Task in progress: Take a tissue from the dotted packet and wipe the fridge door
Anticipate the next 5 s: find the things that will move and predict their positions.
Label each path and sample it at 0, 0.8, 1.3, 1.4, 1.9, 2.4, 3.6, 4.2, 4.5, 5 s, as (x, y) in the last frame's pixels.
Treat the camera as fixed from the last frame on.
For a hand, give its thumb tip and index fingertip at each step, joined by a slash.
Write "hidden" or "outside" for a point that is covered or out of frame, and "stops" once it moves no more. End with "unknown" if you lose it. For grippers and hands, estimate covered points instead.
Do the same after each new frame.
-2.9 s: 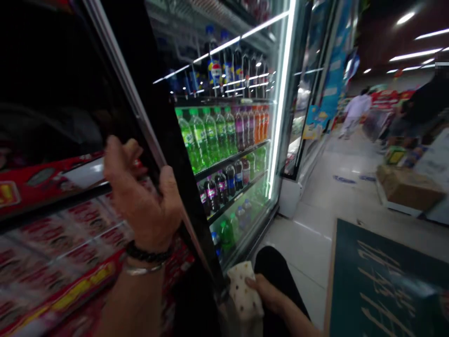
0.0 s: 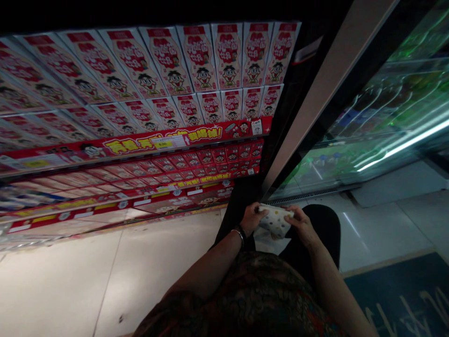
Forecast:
left hand: (269, 212)/(264, 212) (267, 212)/(263, 213) (266, 210)/(262, 212) (266, 211)/(263, 212) (277, 225)/(279, 219) (272, 217)/(273, 213) (272, 220)/(273, 218) (267, 222)/(274, 217) (269, 220)/(274, 213) (274, 217)/(270, 215)
right hand: (286, 217)/(288, 211) (280, 219)/(284, 222) (283, 214)/(285, 208) (283, 214)/(286, 210) (276, 220)/(274, 215) (280, 218)/(277, 217) (280, 220)/(276, 217) (280, 219)/(283, 208) (275, 221)/(275, 220) (287, 212)/(286, 213)

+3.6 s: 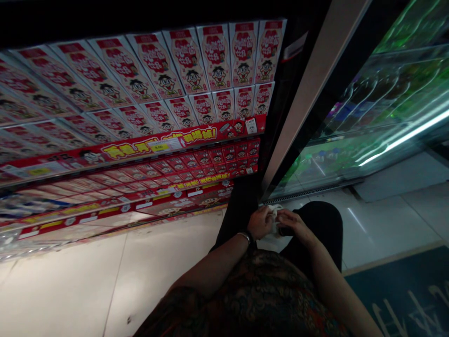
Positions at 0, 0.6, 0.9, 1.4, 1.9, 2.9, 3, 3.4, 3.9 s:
white polka-dot cloth: (274, 217) (277, 217) (276, 221) (279, 218) (278, 218) (271, 214) (272, 220) (280, 178) (289, 155)
left hand: (272, 218)/(274, 216) (267, 220)/(274, 215) (270, 219)/(274, 211) (274, 215)/(271, 213) (274, 212)/(273, 213) (272, 212)/(270, 207) (274, 213)/(274, 211) (273, 176)/(277, 172) (272, 157)/(279, 146)
right hand: (280, 218)/(276, 215) (280, 217)/(283, 205) (275, 219)/(275, 218) (287, 210)/(286, 210) (289, 207)/(289, 211) (285, 208)/(286, 206) (285, 208)/(283, 204) (287, 206)/(279, 206) (282, 209)/(275, 210)

